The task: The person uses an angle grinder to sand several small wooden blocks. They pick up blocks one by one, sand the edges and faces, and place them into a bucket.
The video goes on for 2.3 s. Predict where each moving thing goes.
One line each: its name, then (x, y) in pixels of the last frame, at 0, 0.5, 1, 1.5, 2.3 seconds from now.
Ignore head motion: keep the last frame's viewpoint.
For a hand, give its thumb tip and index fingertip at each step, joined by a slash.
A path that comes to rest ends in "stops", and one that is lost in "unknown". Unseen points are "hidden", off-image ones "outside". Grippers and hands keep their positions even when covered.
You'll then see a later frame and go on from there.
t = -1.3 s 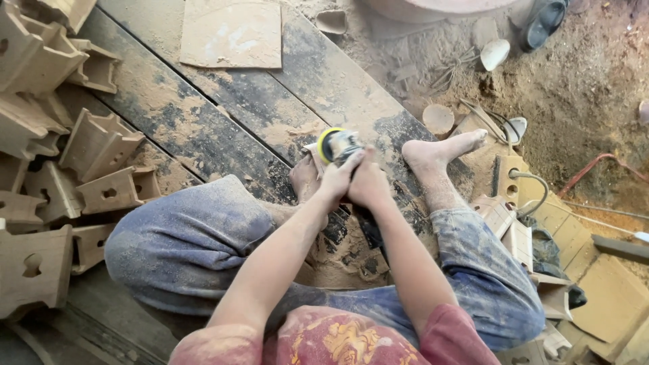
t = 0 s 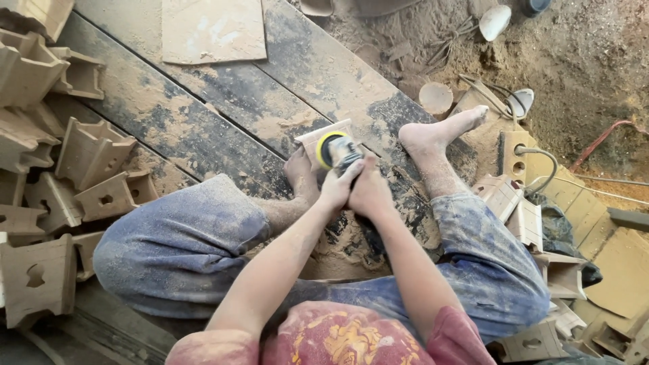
angle grinder with yellow sanding pad: (355, 188) (354, 187) (354, 177) (347, 171) (395, 192)
left hand: (368, 162)/(364, 165) (367, 163)/(362, 165) (367, 152)/(363, 155) (348, 148)/(347, 155) (320, 151)/(321, 131)
right hand: (353, 179)/(364, 161) (353, 178)/(362, 163) (354, 173)/(363, 151) (342, 166)/(357, 143) (381, 184)/(416, 165)

